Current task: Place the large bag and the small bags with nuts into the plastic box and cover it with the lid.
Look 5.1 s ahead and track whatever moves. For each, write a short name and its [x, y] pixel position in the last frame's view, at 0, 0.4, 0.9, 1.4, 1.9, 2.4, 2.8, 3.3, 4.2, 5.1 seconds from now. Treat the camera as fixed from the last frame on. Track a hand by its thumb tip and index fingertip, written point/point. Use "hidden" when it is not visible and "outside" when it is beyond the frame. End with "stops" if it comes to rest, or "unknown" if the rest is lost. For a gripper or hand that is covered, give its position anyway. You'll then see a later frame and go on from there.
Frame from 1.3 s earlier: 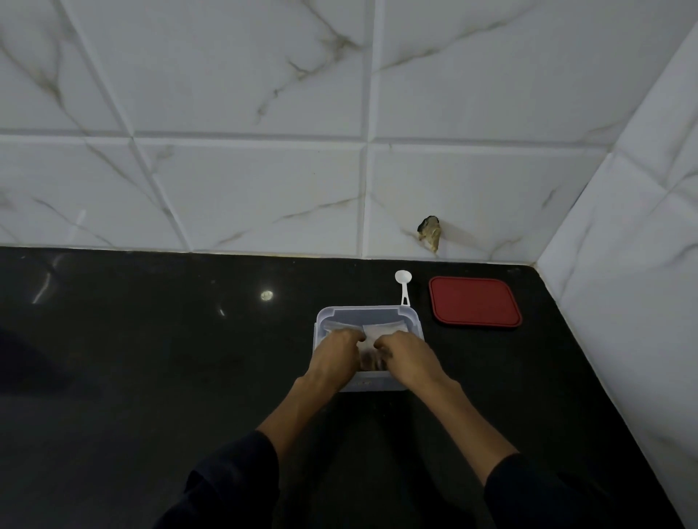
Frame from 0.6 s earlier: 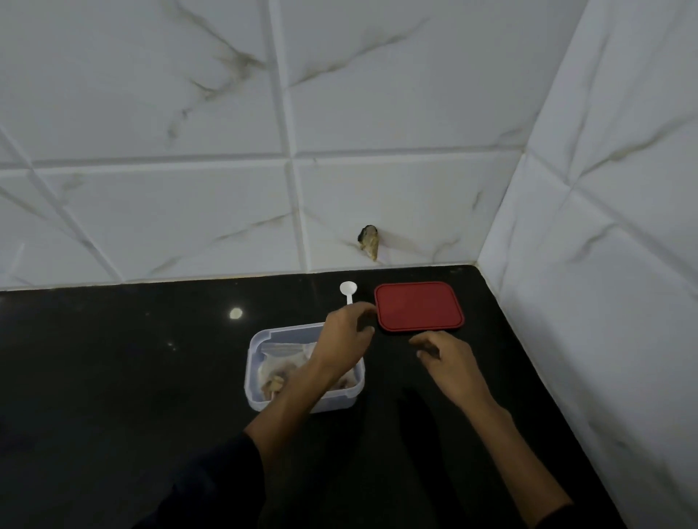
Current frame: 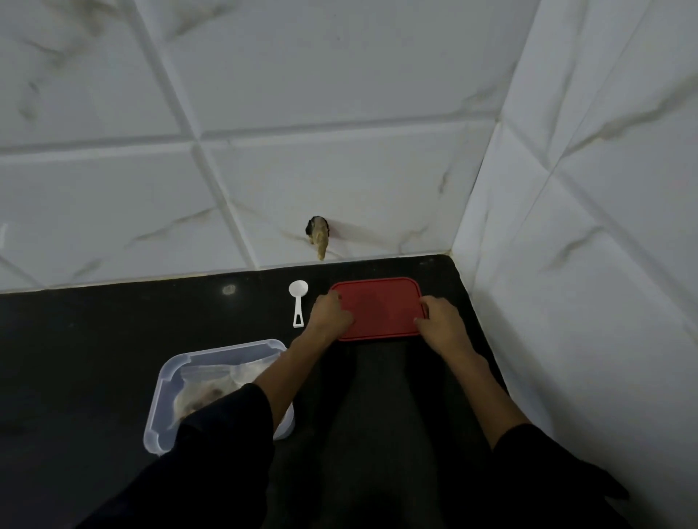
red plastic lid: [377, 308] [377, 309] [365, 304] [268, 370] [224, 386] [216, 394] stops
left hand: [347, 314]/[343, 304] [332, 321]/[332, 317] [302, 310]/[314, 316] [190, 370]/[199, 353] [148, 413]/[154, 371] [141, 428]/[158, 390] [155, 419]/[156, 384] [157, 417]/[156, 383] [174, 353]/[164, 364] [213, 421]/[203, 374]
right hand: [418, 318]/[418, 309] [426, 323]/[424, 323] [423, 325]/[414, 310] [338, 364]/[352, 334] [295, 380]/[282, 371] [285, 379]/[272, 367] [283, 376]/[276, 369] [280, 379]/[291, 362] [144, 448]/[195, 394] [266, 403]/[288, 398]

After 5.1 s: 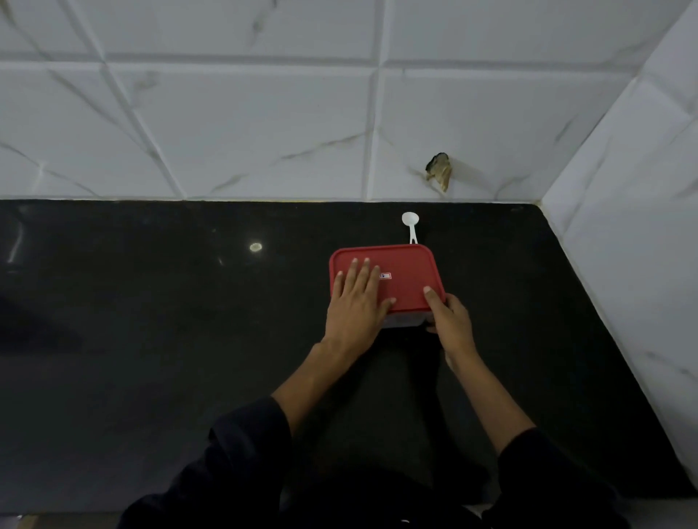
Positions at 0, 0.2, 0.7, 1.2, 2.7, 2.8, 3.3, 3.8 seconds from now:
red plastic lid: [386, 278] [387, 278] [385, 277] [384, 281] [385, 279] [382, 277] [349, 212] [345, 206]
clear plastic box: [387, 310] [387, 310] [387, 310] [383, 310] [384, 310] [382, 308] [349, 242] [345, 235]
left hand: [390, 294]/[373, 262] [393, 299]/[380, 268] [407, 284]/[397, 260] [426, 240]/[411, 256] [341, 297]/[343, 281] [337, 291]/[338, 275] [309, 223]/[314, 215] [307, 216]/[312, 208]
right hand: [426, 288]/[429, 293] [427, 289]/[429, 293] [429, 281]/[431, 286] [415, 281]/[422, 279] [426, 284]/[430, 272] [422, 279]/[425, 268] [384, 218]/[386, 211] [382, 214]/[382, 208]

